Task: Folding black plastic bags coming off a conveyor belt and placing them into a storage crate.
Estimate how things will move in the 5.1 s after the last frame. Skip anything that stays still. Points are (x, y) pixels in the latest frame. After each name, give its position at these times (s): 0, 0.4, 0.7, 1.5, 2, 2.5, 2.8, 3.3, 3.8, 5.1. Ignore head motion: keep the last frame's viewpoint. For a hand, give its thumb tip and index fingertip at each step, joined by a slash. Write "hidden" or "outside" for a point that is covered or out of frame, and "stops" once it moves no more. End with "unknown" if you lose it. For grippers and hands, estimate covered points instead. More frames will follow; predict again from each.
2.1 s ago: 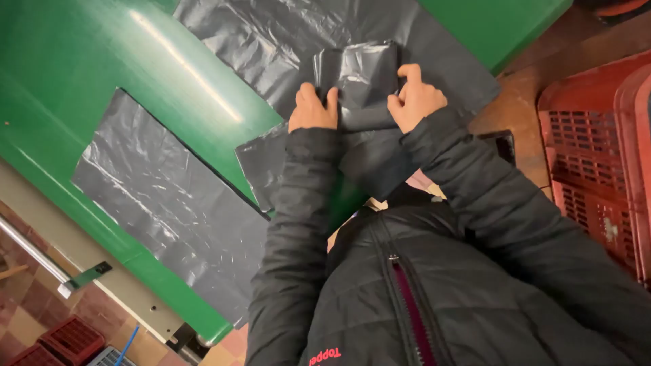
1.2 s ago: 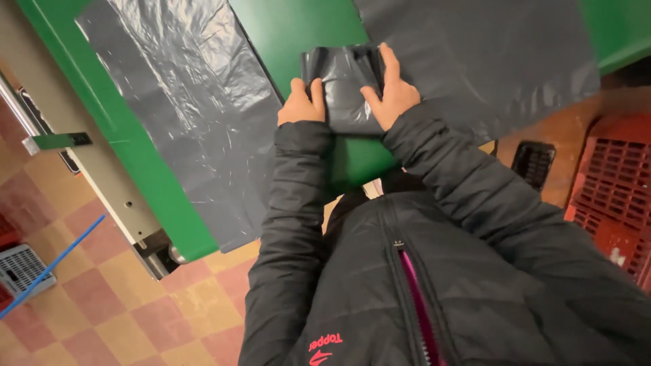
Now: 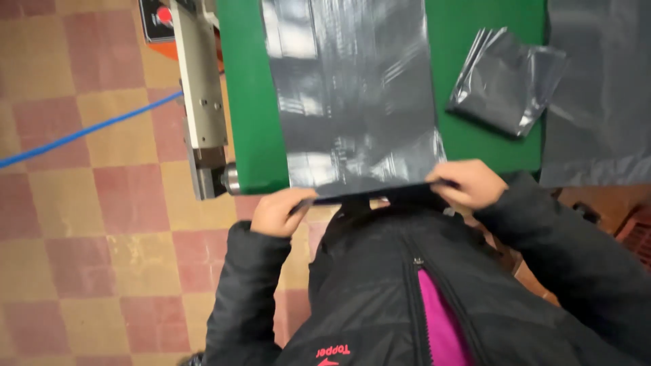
black plastic bag: (351, 91) (352, 75) (355, 89) (345, 105) (350, 106) (349, 101) (364, 125) (367, 112) (429, 98) (434, 65)
black plastic bag: (605, 86) (605, 86) (605, 86) (605, 86) (605, 86) (605, 86) (605, 86) (605, 86) (605, 86) (578, 72)
left hand: (305, 201)/(310, 189) (275, 20)/(276, 16) (282, 29)/(267, 22) (234, 78)/(283, 75) (347, 99)/(339, 65) (305, 151)/(300, 133) (352, 153)/(350, 149) (370, 95)/(353, 90) (448, 104)/(440, 85) (502, 92)/(509, 41)
right hand: (435, 184)/(431, 176) (406, 3)/outside outside (404, 108)/(396, 101) (353, 124)/(355, 81) (359, 142)/(356, 106) (365, 180)/(353, 172) (397, 136)/(395, 134) (515, 133)/(554, 99) (645, 178)/outside

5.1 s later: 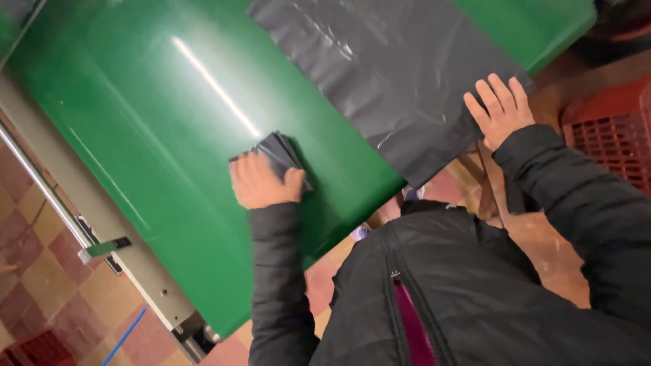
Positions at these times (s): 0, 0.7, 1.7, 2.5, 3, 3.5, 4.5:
black plastic bag: (273, 163) (265, 175) (265, 175) (265, 175) (265, 175) (265, 175) hidden
black plastic bag: (392, 71) (386, 72) (375, 68) (377, 79) (394, 104) (397, 92) (282, 157)
left hand: (296, 169)/(258, 152) (373, 148)/(370, 148) (310, 55)/(294, 49) (333, 118)/(313, 105) (399, 141)/(395, 140) (374, 79)/(361, 88) (238, 175)/(235, 183)
right hand: (487, 118)/(469, 94) (510, 61)/(500, 52) outside (433, 72)/(419, 62) (412, 150)/(387, 144) (424, 82)/(415, 86) (272, 161)/(275, 140)

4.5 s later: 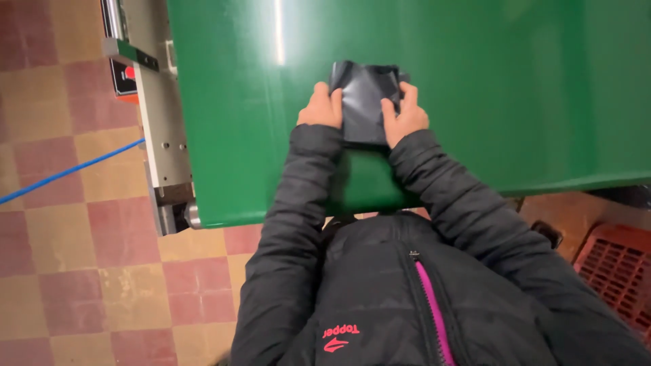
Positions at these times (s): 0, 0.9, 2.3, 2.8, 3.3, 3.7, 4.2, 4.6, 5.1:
black plastic bag: (366, 103) (370, 112) (417, 202) (539, 274) outside outside outside outside outside
left hand: (339, 90)/(325, 95) (359, 97)/(345, 79) (214, 71)/(205, 66) (459, 237)/(474, 219) (576, 336)/(583, 323) (497, 287)/(496, 283) (517, 293)/(516, 289) (507, 293)/(504, 288) (480, 286)/(476, 280)
right hand: (383, 101)/(402, 84) (368, 106)/(384, 49) (441, 203)/(448, 188) (558, 302)/(585, 286) outside outside outside (645, 257)/outside (631, 234)/outside

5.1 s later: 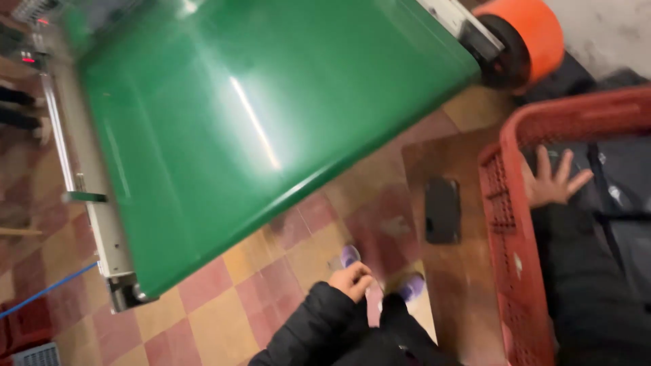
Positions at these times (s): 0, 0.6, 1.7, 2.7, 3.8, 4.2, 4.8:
left hand: (369, 277)/(368, 274) (366, 272)/(363, 278) (203, 247)/(216, 253) (199, 222)/(205, 189) (222, 240)/(194, 221) (211, 269)/(186, 251) (200, 266)/(172, 248)
right hand: (514, 168)/(521, 150) (530, 234)/(531, 211) (265, 221)/(263, 217) (207, 173)/(211, 168) (233, 212)/(216, 191) (237, 246)/(214, 214) (242, 244)/(218, 214)

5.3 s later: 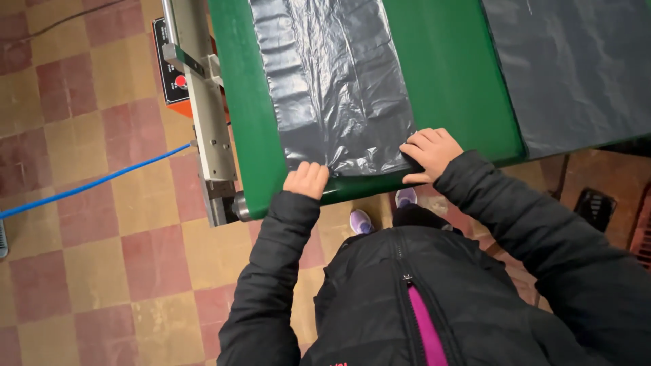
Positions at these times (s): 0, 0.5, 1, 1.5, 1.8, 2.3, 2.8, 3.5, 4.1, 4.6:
black plastic bag: (334, 76) (348, 80) (363, 63) (366, 59) (362, 51) (355, 82) (363, 81) (391, 106) (390, 94) (390, 94)
black plastic bag: (575, 69) (575, 69) (575, 69) (575, 69) (575, 69) (575, 69) (575, 69) (575, 69) (575, 69) (520, 56)
left hand: (323, 177)/(321, 173) (312, 198)/(316, 189) (297, 37)/(289, 30) (293, 26)/(280, 22) (319, 48)/(326, 48) (289, 94)/(290, 88) (353, 127)/(337, 89) (355, 95)/(355, 108) (502, 154)/(535, 108) (558, 123)/(559, 116)
right hand: (407, 176)/(402, 147) (441, 170)/(429, 164) (406, 5)/outside outside (381, 2)/outside (410, 97)/(404, 91) (360, 93)/(369, 54) (398, 128)/(395, 125) (568, 151)/(586, 100) outside

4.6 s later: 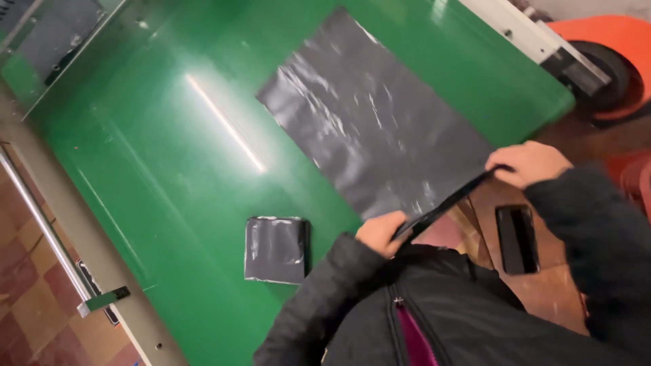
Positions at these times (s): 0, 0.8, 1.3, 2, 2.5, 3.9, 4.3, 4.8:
black plastic bag: (376, 132) (363, 145) (354, 144) (373, 151) (394, 159) (291, 238) (356, 319) outside
left hand: (405, 227)/(404, 219) (289, 137)/(281, 135) (324, 152)/(329, 142) (366, 215)/(350, 198) (390, 199)/(388, 194) (263, 254)/(244, 253) (343, 342)/(339, 342) (448, 299)/(448, 289)
right hand: (495, 174)/(488, 166) (347, 71)/(343, 63) (349, 88)/(341, 78) (422, 152)/(415, 149) (399, 210)/(382, 200) (291, 264)/(298, 238) (382, 332)/(367, 298) outside

